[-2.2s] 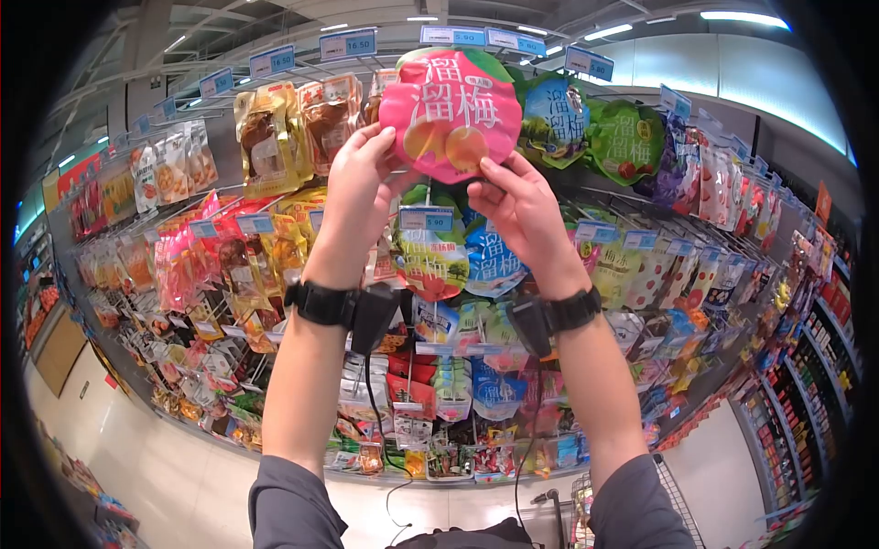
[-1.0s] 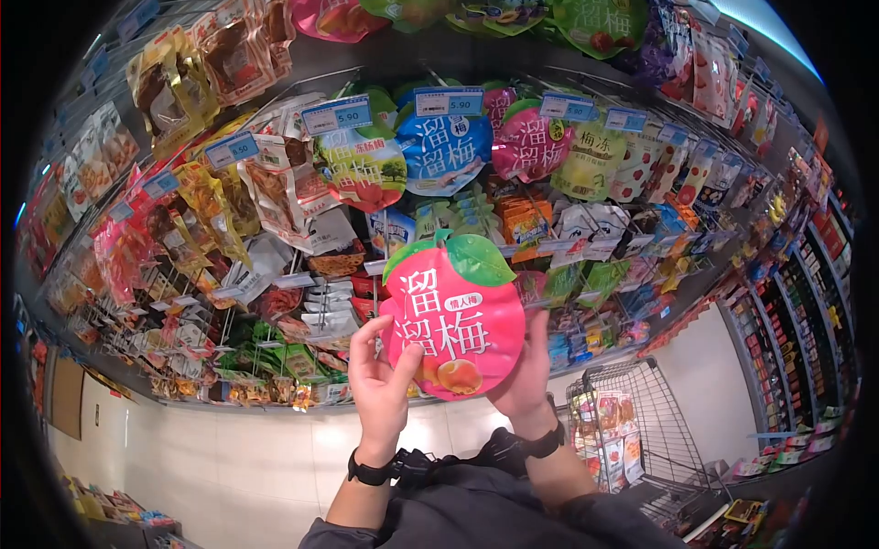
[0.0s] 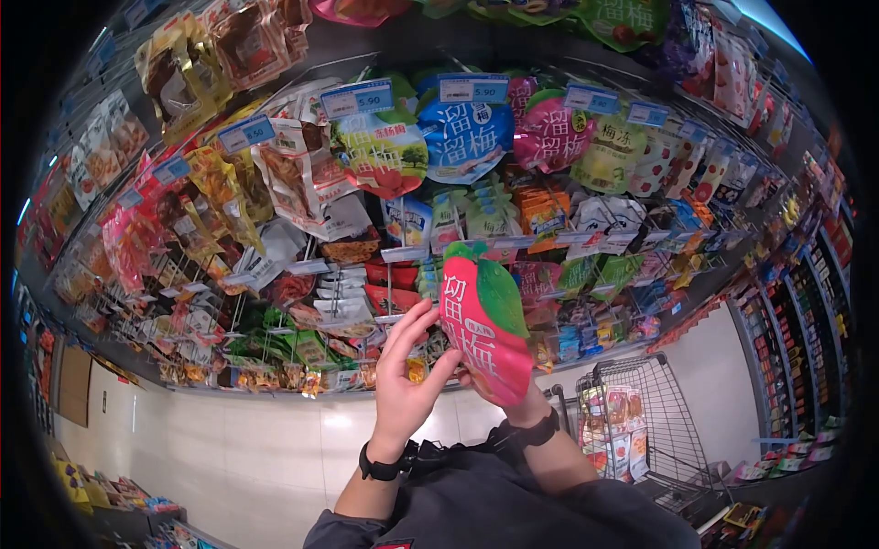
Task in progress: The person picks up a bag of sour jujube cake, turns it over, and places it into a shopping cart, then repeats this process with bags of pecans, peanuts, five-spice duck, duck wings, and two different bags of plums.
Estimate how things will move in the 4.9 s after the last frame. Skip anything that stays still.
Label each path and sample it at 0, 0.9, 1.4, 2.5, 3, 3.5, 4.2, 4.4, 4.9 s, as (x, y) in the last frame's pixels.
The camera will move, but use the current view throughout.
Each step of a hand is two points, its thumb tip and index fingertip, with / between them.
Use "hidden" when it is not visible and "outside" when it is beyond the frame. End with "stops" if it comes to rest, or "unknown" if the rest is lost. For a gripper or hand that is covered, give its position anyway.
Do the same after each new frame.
pink plum bag with green leaf top: (483, 324) (439, 307) (460, 297) (444, 325) (440, 336) (451, 352) (469, 364) (479, 306) (516, 340)
left hand: (458, 356)/(438, 312) (391, 330)/(380, 301) (440, 357)/(416, 322) (404, 353)/(397, 330) (397, 353)/(381, 333) (408, 364)/(403, 358) (405, 349)/(419, 330) (404, 342)/(424, 320) (448, 337)/(465, 321)
right hand: (495, 340)/(464, 319) (512, 312)/(495, 300) (530, 318)/(503, 298) (494, 336)/(504, 305) (483, 347)/(485, 313) (490, 354)/(498, 341) (517, 346)/(507, 328) (552, 323)/(528, 323) (580, 319)/(549, 318)

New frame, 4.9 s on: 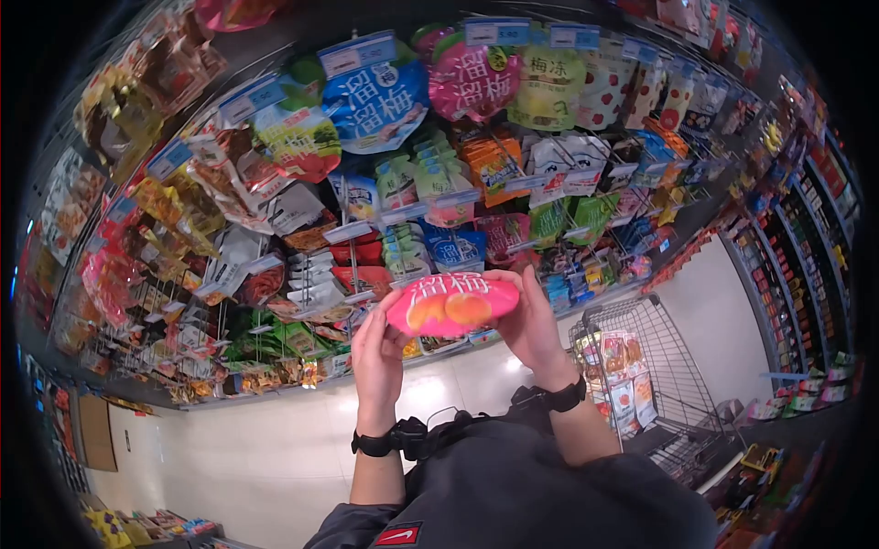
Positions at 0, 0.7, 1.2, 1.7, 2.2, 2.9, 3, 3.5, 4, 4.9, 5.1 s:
pink plum bag with green leaf top: (452, 303) (604, 340) (637, 370) (633, 384) (607, 415) stops
left hand: (377, 311)/(396, 292) (605, 323)/(598, 301) (650, 341)/(645, 321) (651, 370)/(647, 360) (626, 396)/(623, 391) (628, 341)/(627, 340) (619, 331)/(619, 330) (552, 308)/(552, 304) (444, 220)/(447, 205) outside outside
right hand: (524, 271)/(488, 275) (639, 342)/(643, 330) (671, 369)/(668, 360) (664, 395)/(661, 394) (621, 427)/(619, 430) (616, 415)/(615, 415) (621, 405)/(618, 405) (591, 344)/(584, 341) (546, 183)/(535, 178) outside outside

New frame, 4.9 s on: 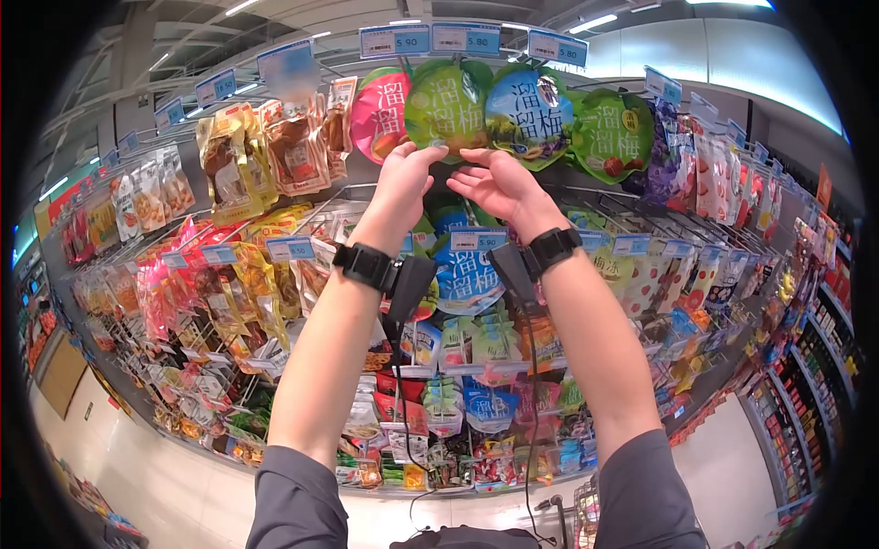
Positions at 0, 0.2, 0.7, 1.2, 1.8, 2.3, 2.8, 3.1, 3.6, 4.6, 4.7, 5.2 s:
light green plum bag: (449, 108) (447, 106) (457, 96) (466, 100) (449, 109) (445, 331) (461, 415) (475, 421) (477, 427) (482, 446) (481, 445) (456, 428)
left hand: (441, 147)/(431, 138) (435, 135)/(426, 135) (436, 132)/(430, 123) (449, 128)/(444, 123) (444, 127)/(447, 127) (430, 371)/(423, 338) (445, 463)/(443, 432) (440, 453)/(442, 432) (443, 453)/(444, 438) (466, 466)/(466, 435) (459, 462)/(465, 438) (423, 453)/(429, 439)
right hand: (466, 152)/(457, 152) (469, 143)/(461, 145) (481, 125)/(467, 138) (478, 130)/(467, 141) (467, 146)/(452, 165) (465, 403)/(455, 384) (496, 436)/(489, 420) (506, 444)/(499, 431) (509, 448)/(504, 432) (480, 465)/(474, 441) (479, 464)/(474, 441) (490, 450)/(489, 432)

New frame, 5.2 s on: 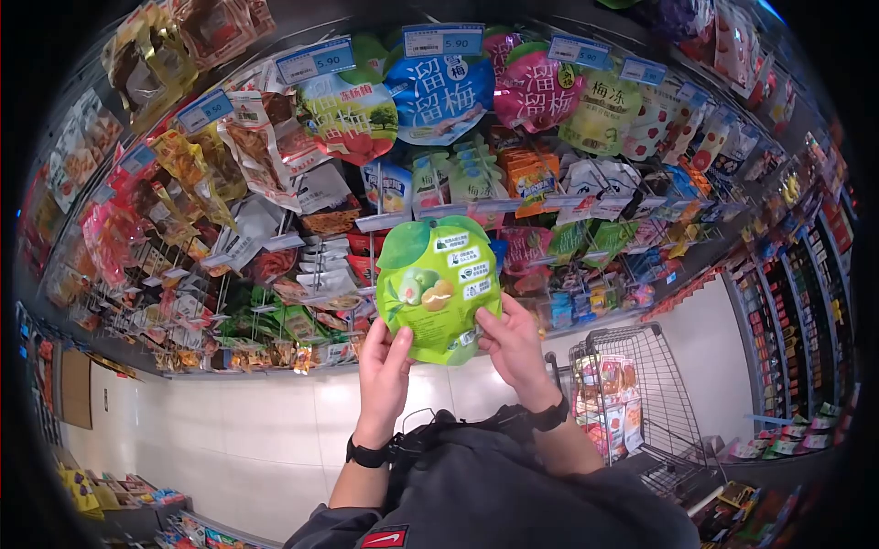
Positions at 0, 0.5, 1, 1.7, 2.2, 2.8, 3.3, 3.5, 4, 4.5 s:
light green plum bag: (438, 288) (448, 283) (443, 280) (437, 296) (449, 317) (439, 323) (447, 296) (447, 309) (423, 289) (492, 276)
left hand: (399, 327)/(406, 307) (398, 321)/(386, 292) (449, 343)/(419, 294) (407, 325)/(407, 306) (406, 328)/(400, 310) (389, 332)/(375, 311) (391, 323)/(378, 308) (382, 321)/(395, 302) (371, 322)/(380, 296) (455, 300)/(449, 289)
right hand: (483, 314)/(480, 289) (503, 305)/(489, 294) (480, 321)/(462, 303) (492, 309)/(493, 289) (496, 318)/(493, 298) (489, 316)/(489, 288) (500, 303)/(504, 288) (499, 302)/(496, 290) (489, 293)/(477, 271) (551, 296)/(538, 274)

